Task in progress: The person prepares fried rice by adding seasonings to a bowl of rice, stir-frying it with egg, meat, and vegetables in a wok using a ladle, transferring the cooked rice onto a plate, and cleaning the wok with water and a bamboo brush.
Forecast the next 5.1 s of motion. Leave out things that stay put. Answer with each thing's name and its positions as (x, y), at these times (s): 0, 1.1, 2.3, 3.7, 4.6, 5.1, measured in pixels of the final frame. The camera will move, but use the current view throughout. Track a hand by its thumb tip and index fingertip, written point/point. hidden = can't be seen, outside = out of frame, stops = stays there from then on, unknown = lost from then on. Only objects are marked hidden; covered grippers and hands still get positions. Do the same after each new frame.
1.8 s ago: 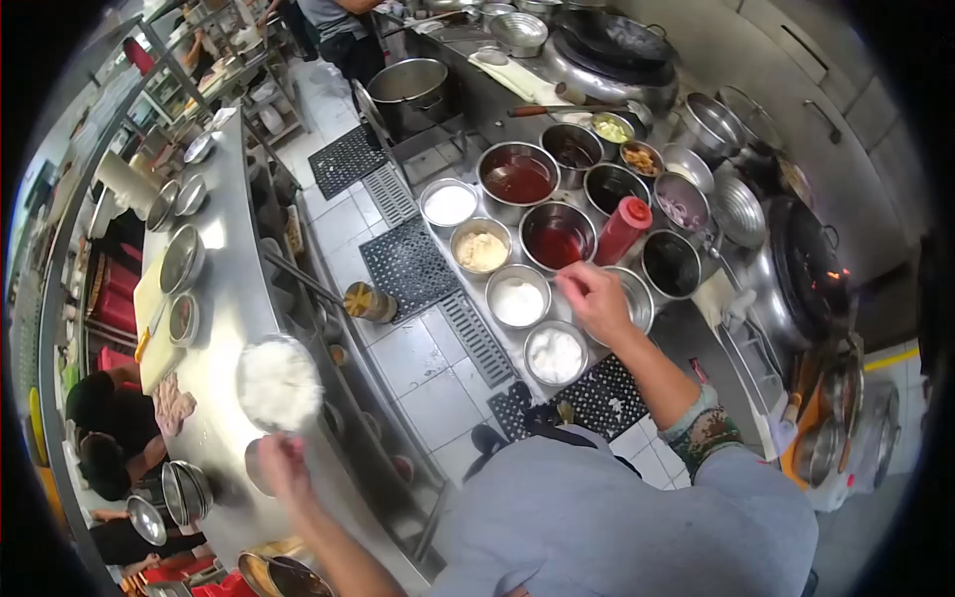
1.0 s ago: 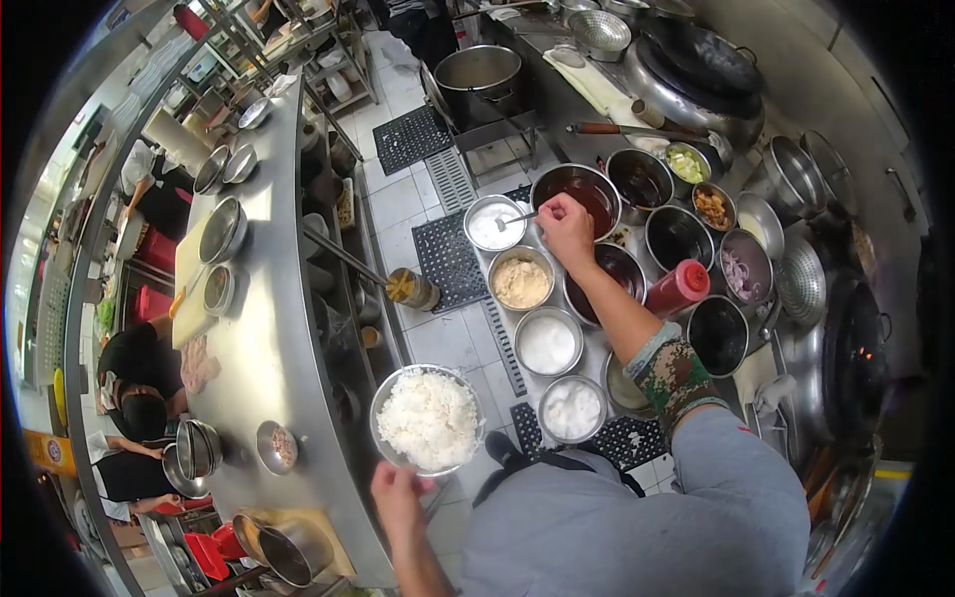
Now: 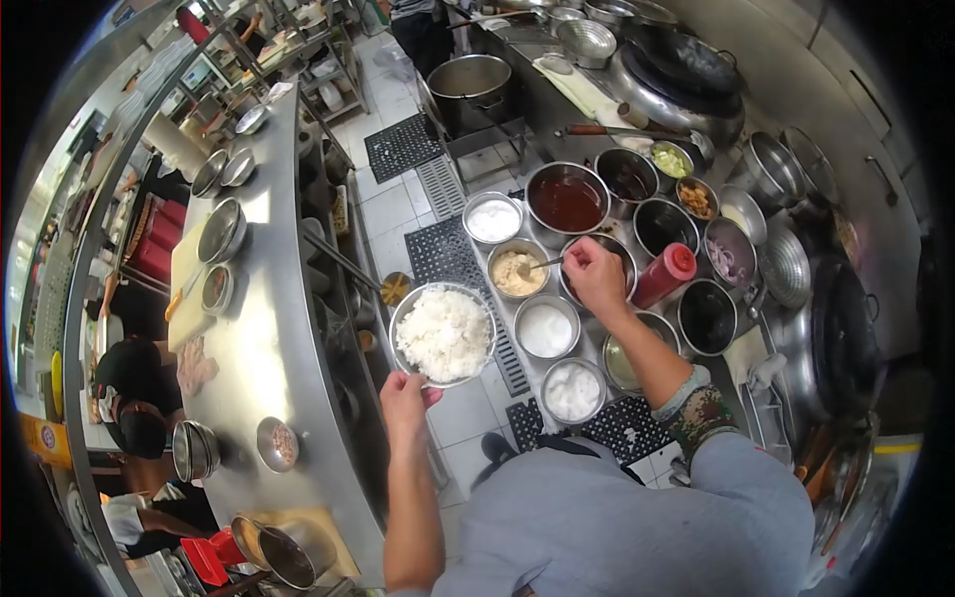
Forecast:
steel rice bowl: (443, 334) (459, 363) (663, 398) (791, 269) (791, 269) hidden
small metal seasoning spoon: (546, 264) (564, 325) hidden hidden (572, 339) hidden
long ladle with wooden handle: hidden hidden (873, 509) (878, 442) (848, 340) (222, 578)
small steel bowl for diced meat: (278, 443) (278, 443) hidden hidden (273, 453) (286, 478)
left hand: (421, 374)/(419, 380) (432, 398)/(427, 407) (599, 420)/(593, 424) (802, 354)/(792, 342) (289, 456)/(300, 456) (308, 479)/(314, 478)
right hand: (570, 255)/(573, 255) (595, 323)/(594, 324) (726, 410)/(732, 393) (852, 498)/(863, 481) (835, 399)/(830, 383) (392, 512)/(365, 482)

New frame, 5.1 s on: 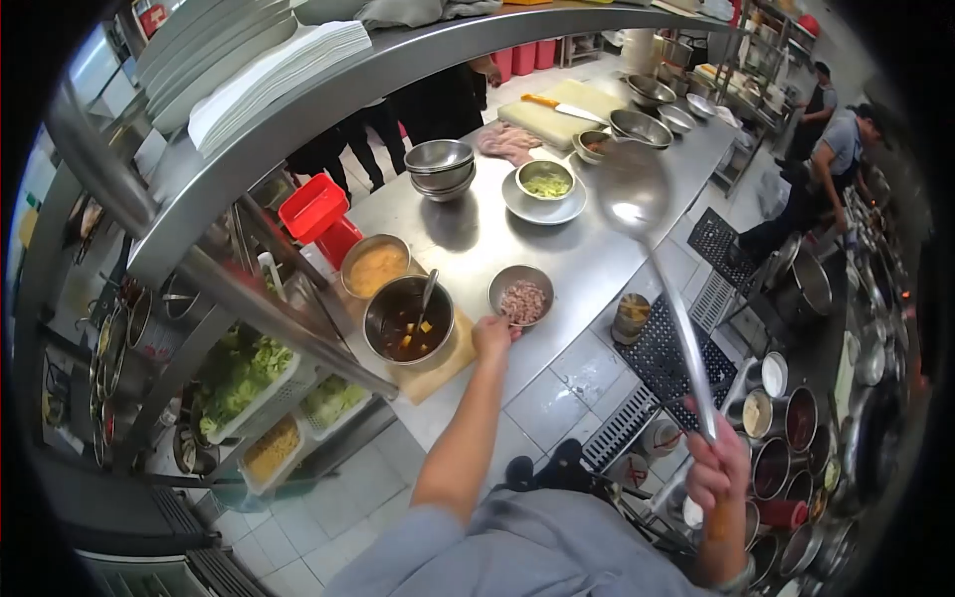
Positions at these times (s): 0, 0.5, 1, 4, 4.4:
long ladle with wooden handle: (679, 321) (609, 155) (688, 119) hidden (738, 57)
small steel bowl for diced meat: (521, 296) (509, 310) (530, 275) hidden (685, 156)
left hand: (506, 314)/(507, 319) (498, 331)/(497, 337) (520, 294)/(519, 299) unknown
right hand: (721, 441)/(695, 403) (626, 271)/(590, 258) (710, 245)/(690, 228) unknown

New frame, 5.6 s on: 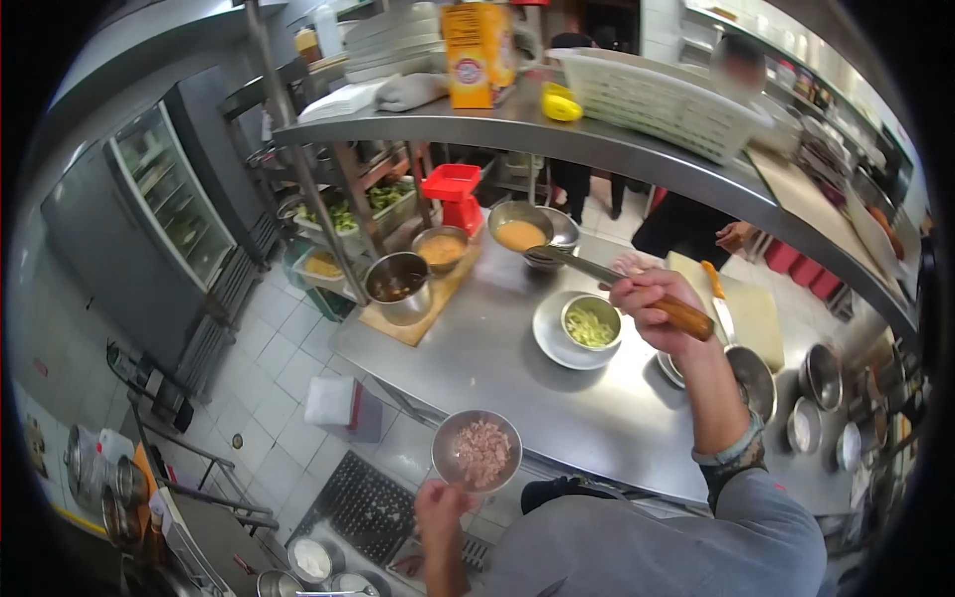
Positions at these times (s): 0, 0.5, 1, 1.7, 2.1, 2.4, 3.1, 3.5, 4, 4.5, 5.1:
long ladle with wooden handle: (585, 266) (475, 241) (462, 238) (422, 245) (424, 236) (433, 241) (409, 225) (368, 217) (311, 224) (177, 529) (107, 566)
small steel bowl for diced meat: (476, 451) (386, 409) (345, 360) (333, 307) (350, 296) (343, 305) (377, 274) (402, 262) (448, 241) (355, 558) hidden
left hand: (458, 483)/(460, 486) (374, 439)/(374, 444) (325, 383)/(326, 387) (309, 320)/(307, 324) (325, 310)/(324, 314) (320, 317)/(317, 322) (355, 288)/(350, 292) (387, 273)/(382, 274) (436, 242)/(431, 246) (357, 536)/(350, 527) outside
right hand: (642, 274)/(636, 277) (498, 250)/(499, 257) (477, 258)/(475, 257) (442, 255)/(444, 256) (434, 253)/(437, 253) (439, 261)/(443, 262) (426, 237)/(425, 239) (378, 223)/(375, 224) (295, 259)/(291, 260) (138, 501)/(165, 521) (105, 547)/(106, 550)

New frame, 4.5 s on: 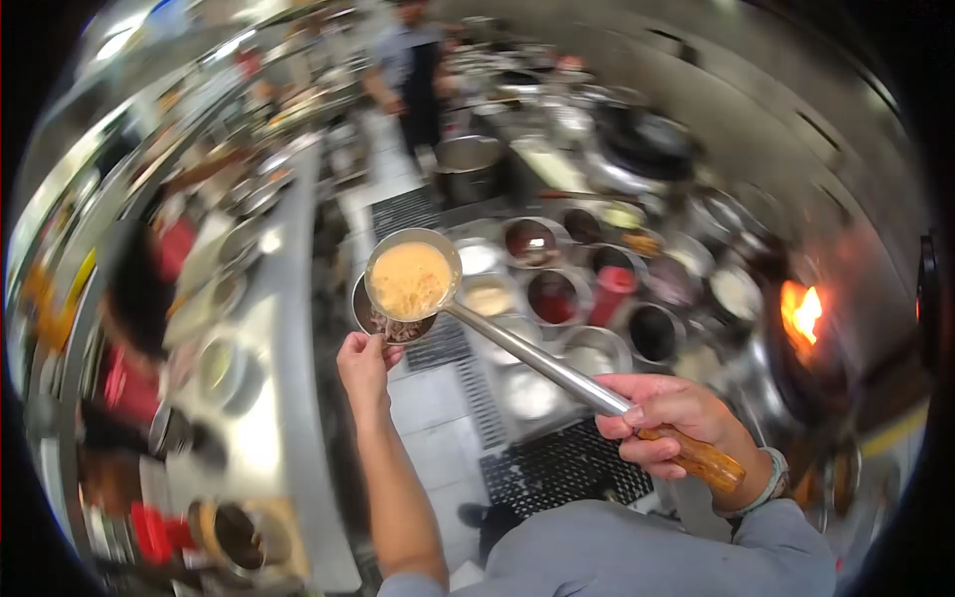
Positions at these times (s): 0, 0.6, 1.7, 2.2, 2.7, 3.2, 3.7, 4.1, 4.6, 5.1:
long ladle with wooden handle: (525, 352) (851, 373) (832, 384) (830, 383) (836, 386) (840, 393) (836, 388) (837, 405) (842, 396) (856, 413)
small steel bowl for diced meat: (392, 316) (799, 309) (726, 374) (726, 370) (724, 363) (741, 358) (745, 353) (754, 334) (786, 321) (820, 330)
left hand: (379, 335)/(377, 344) (784, 310)/(781, 313) (704, 382)/(700, 382) (703, 375)/(698, 379) (702, 372)/(698, 374) (722, 367)/(718, 366) (728, 363)/(724, 363) (739, 347)/(738, 343) (775, 332)/(768, 335) (810, 330)/(810, 322)
right hand: (636, 419)/(587, 392) (849, 405)/(850, 401) (824, 412)/(825, 401) (824, 419)/(824, 409) (824, 427)/(825, 414) (828, 433)/(829, 421) (828, 426)/(828, 411) (831, 447)/(831, 431) (832, 441)/(837, 428) (851, 481)/(859, 451)

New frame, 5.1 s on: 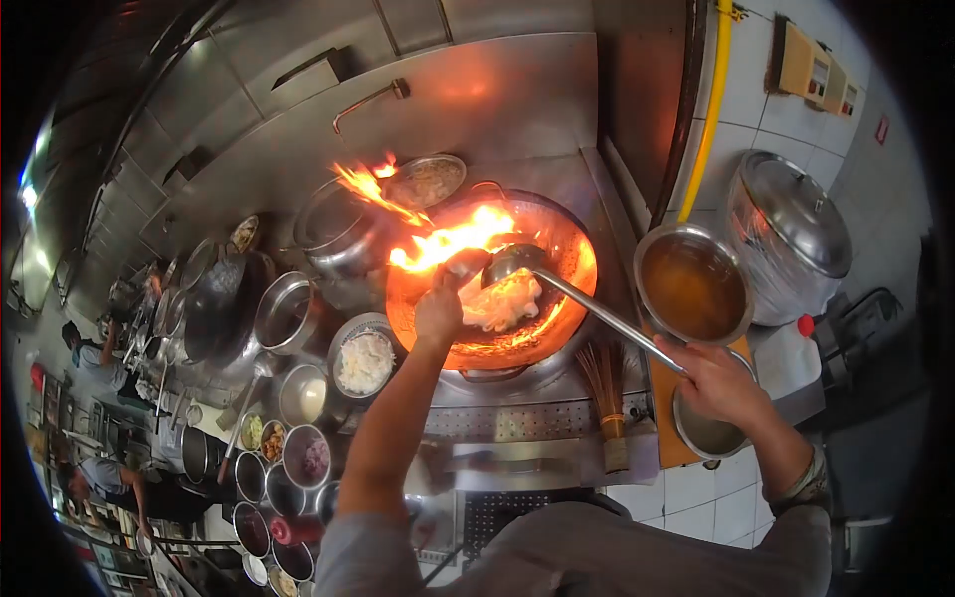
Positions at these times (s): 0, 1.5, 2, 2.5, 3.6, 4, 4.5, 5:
long ladle with wooden handle: (600, 312) hidden (537, 355) (582, 308) (586, 329) (568, 304) (539, 324) (534, 302)
small steel bowl for diced meat: (463, 269) outside hidden hidden hidden hidden hidden hidden
black wok: (491, 281) (491, 281) (491, 281) (491, 281) (484, 312) (490, 302) (489, 280) (489, 280)
left hand: (450, 290)/(443, 281) outside (500, 537)/(485, 520) (552, 485)/(541, 469) (484, 427)/(471, 424) (494, 417)/(480, 417) (456, 380)/(443, 368) (355, 387)/(360, 393)
right hand: (692, 383)/(662, 341) (596, 375)/(573, 348) (612, 401)/(590, 364) (661, 377)/(644, 334) (693, 376)/(664, 347) (683, 360)/(647, 328) (568, 397)/(575, 360) (603, 362)/(580, 321)

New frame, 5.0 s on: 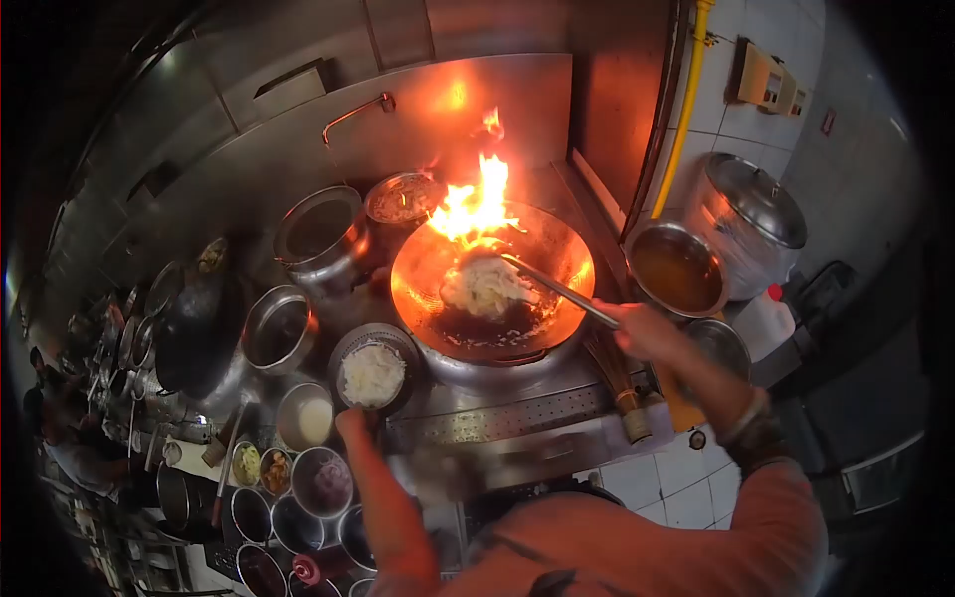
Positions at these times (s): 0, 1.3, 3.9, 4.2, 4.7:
steel rice bowl: (372, 375) (476, 231) hidden hidden hidden
long ladle with wooden handle: (558, 288) (647, 292) (539, 219) (543, 221) (537, 217)
steel bowl of chopped green vegetables: hidden hidden outside (369, 382) (389, 366)
left hand: (360, 403)/(365, 410) (471, 255)/(466, 241) outside (366, 412)/(364, 413) (546, 369)/(532, 362)
right hand: (626, 334)/(602, 301) (733, 358)/(716, 324) (543, 103)/(556, 130) (516, 115)/(537, 133) (519, 99)/(533, 111)

